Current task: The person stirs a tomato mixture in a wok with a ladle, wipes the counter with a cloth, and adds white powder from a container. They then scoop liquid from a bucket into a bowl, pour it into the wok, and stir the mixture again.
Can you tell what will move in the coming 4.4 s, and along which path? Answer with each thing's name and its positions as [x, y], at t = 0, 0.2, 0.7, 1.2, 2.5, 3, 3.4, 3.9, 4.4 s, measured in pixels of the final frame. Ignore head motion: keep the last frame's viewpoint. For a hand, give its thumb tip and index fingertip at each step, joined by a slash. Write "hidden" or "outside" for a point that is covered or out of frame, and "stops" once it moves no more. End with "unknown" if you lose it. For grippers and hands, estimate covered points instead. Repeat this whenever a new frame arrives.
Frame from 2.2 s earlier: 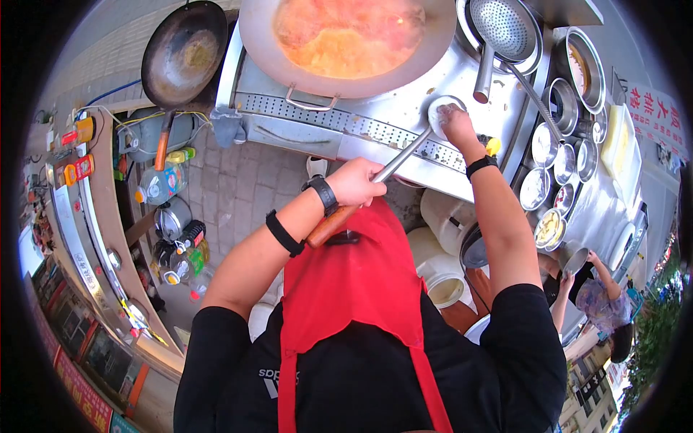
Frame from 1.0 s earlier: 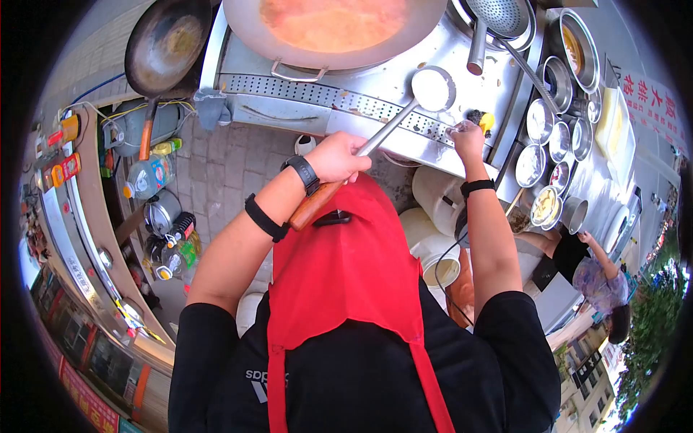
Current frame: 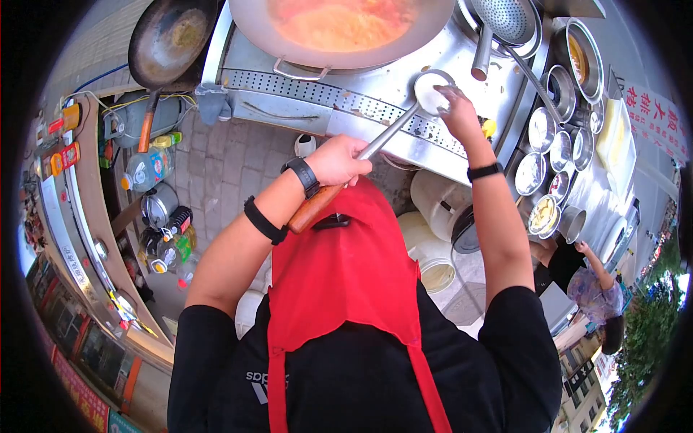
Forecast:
steel ladle with wooden handle: [388, 134] [387, 134] [385, 134] [386, 133] [386, 135] [386, 135] [387, 134] [388, 134] [373, 137]
right hand: [444, 112]/[437, 90] [436, 105]/[427, 84] [445, 99]/[437, 86] [432, 98]/[428, 88] [428, 80]/[419, 83] [453, 89]/[444, 87] [427, 89]/[419, 85] [476, 127]/[476, 117] [434, 128]/[436, 94]

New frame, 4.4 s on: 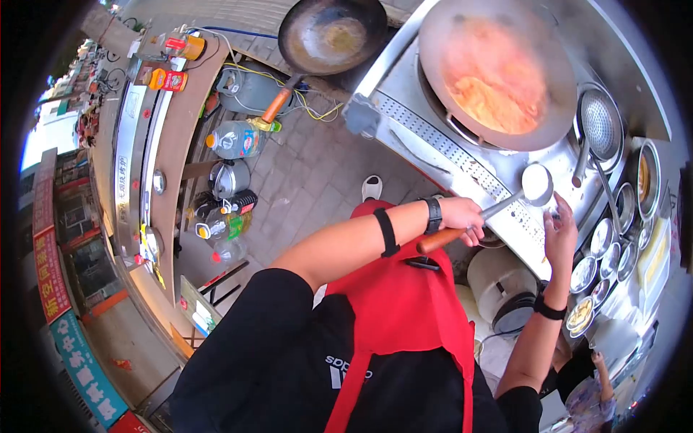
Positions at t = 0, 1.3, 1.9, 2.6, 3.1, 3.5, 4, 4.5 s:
steel ladle with wooden handle: [498, 207] [506, 195] [511, 242] [535, 250] [495, 128] [538, 125] [523, 138] [545, 144]
grey cloth: [361, 116] [361, 116] [361, 116] [365, 118] [363, 120] [309, 150] [309, 213] [289, 142]
left hand: [481, 226]/[482, 227] [474, 227]/[481, 230] [495, 238]/[495, 241] [362, 114]/[353, 104] [361, 111]/[353, 109] [304, 151]/[304, 147] [304, 209]/[310, 208] [268, 137]/[286, 132]
right hand: [542, 215]/[552, 191] [426, 122]/[424, 121] [502, 262]/[493, 251] [515, 317]/[508, 299] [494, 168]/[485, 158] [529, 160]/[523, 155] [524, 175]/[513, 168] [536, 178]/[530, 171]

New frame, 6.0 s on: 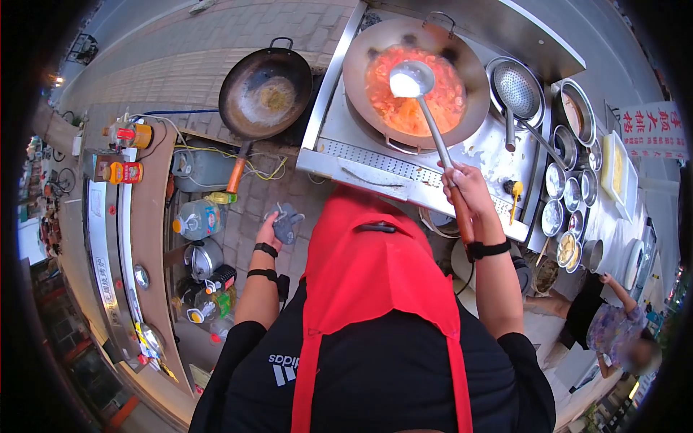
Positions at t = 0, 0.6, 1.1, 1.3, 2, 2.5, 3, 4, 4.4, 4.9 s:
steel ladle with wooden handle: [436, 139] [473, 147] [475, 159] [479, 160] [475, 141] [477, 167] [467, 143] [504, 226] [503, 240] [504, 236]
grey cloth: [287, 223] [290, 255] [293, 232] [292, 232] [291, 240] [294, 244] [293, 237] [304, 221] [307, 230] [313, 229]
left hand: [276, 212]/[285, 210] [280, 239]/[293, 241] [287, 221]/[295, 221] [284, 222]/[292, 222] [283, 231]/[291, 231] [285, 232]/[293, 233] [285, 227]/[293, 226] [296, 210]/[304, 211] [304, 218]/[310, 219] [307, 212]/[313, 214]
right hand: [450, 171]/[441, 166] [480, 176]/[471, 172] [481, 202]/[474, 194] [483, 202]/[476, 193] [474, 183]/[469, 170] [481, 203]/[473, 195] [467, 187]/[463, 180] [501, 271]/[495, 259] [496, 276]/[492, 263] [487, 280]/[498, 268]

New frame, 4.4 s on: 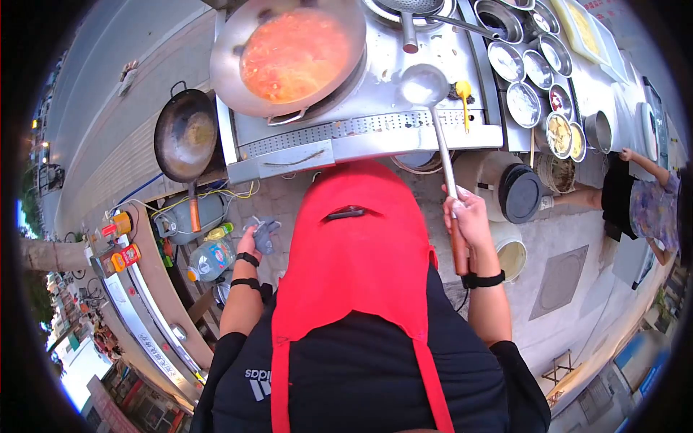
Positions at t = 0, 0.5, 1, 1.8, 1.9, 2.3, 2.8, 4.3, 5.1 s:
steel ladle with wooden handle: [445, 157] [455, 150] [470, 158] [287, 83] [291, 75] [297, 73] [284, 83] [344, 105] [317, 64]
grey cloth: [263, 234] [264, 231] [233, 220] [217, 214] [216, 213] [164, 216] [236, 176] [267, 128] [242, 217]
left hand: [255, 225]/[262, 223] [251, 219]/[259, 218] [217, 214]/[227, 205] [204, 216]/[216, 199] [203, 210]/[213, 198] [157, 211]/[162, 194] [230, 166]/[242, 157] [254, 120]/[261, 116] [225, 211]/[239, 200]
right hand: [453, 205]/[444, 191] [455, 211]/[464, 192] [469, 217]/[466, 200] [302, 82]/[296, 93] [309, 88]/[306, 96] [306, 70]/[300, 81] [301, 91]/[304, 93] [402, 149]/[383, 121] [325, 84]/[327, 83]

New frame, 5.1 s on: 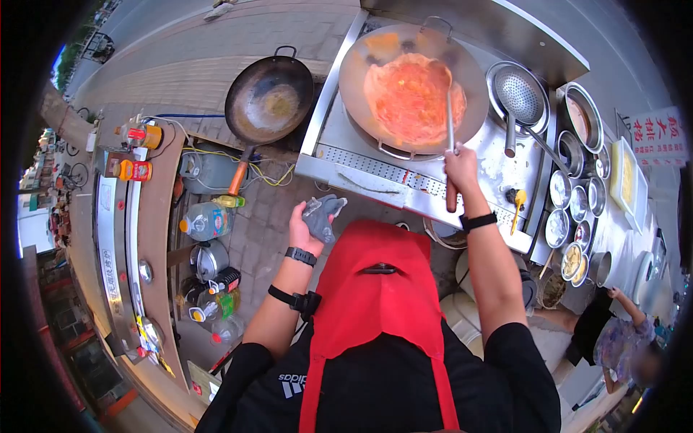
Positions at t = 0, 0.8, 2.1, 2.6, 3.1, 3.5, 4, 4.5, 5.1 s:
steel ladle with wooden handle: [449, 128] [470, 139] [579, 338] [546, 358] [552, 361] [562, 339] [544, 247] [523, 229] [530, 243]
grey cloth: [322, 216] [312, 164] stops
steel bowl of beaten egg: [581, 270] [581, 270] [581, 270] [581, 272] [601, 301] [596, 273] [448, 93] [409, 73] [422, 61]
left hand: [302, 200]/[321, 198] [314, 163]/[301, 156] [564, 291]/[561, 291] [571, 276]/[572, 268] [588, 299]/[591, 295] [581, 268]/[583, 261] [425, 102]/[431, 95] [390, 81]/[393, 72] [401, 67]/[405, 61]
right hand: [448, 148]/[447, 147] [454, 204]/[471, 176] [552, 364]/[555, 354] [528, 375]/[530, 369] [532, 376]/[534, 371] [538, 358]/[541, 350] [516, 294]/[519, 276] [492, 277]/[497, 260] [497, 287]/[502, 269]

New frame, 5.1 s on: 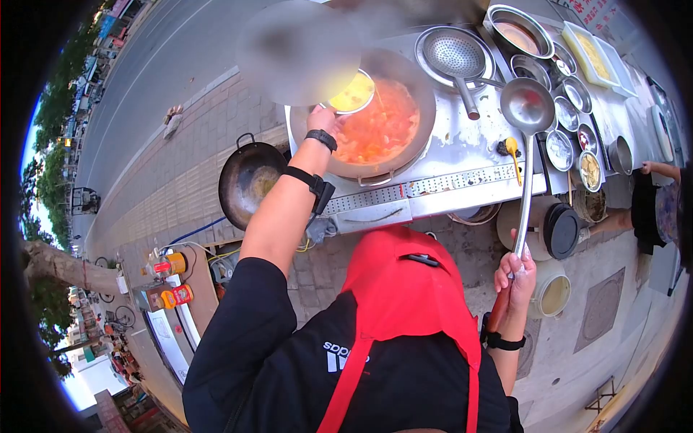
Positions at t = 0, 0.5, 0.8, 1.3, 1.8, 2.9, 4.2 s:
steel ladle with wooden handle: [526, 195] [515, 186] [504, 177] [498, 177] [520, 198] [497, 182] [522, 201]
steel bowl of beaten egg: [346, 91] [307, 93] [290, 115] [322, 125] [340, 90] [301, 118] [317, 64]
left hand: [335, 107]/[335, 99] [299, 111]/[298, 104] [284, 133]/[285, 124] [312, 145]/[313, 134] [330, 109]/[330, 100] [295, 137]/[295, 129] [307, 80]/[306, 77]
right hand: [514, 252]/[515, 232] [508, 246]/[507, 225] [501, 236]/[500, 215] [497, 236]/[496, 215] [509, 255]/[510, 233] [493, 241]/[493, 220] [510, 257]/[511, 237]

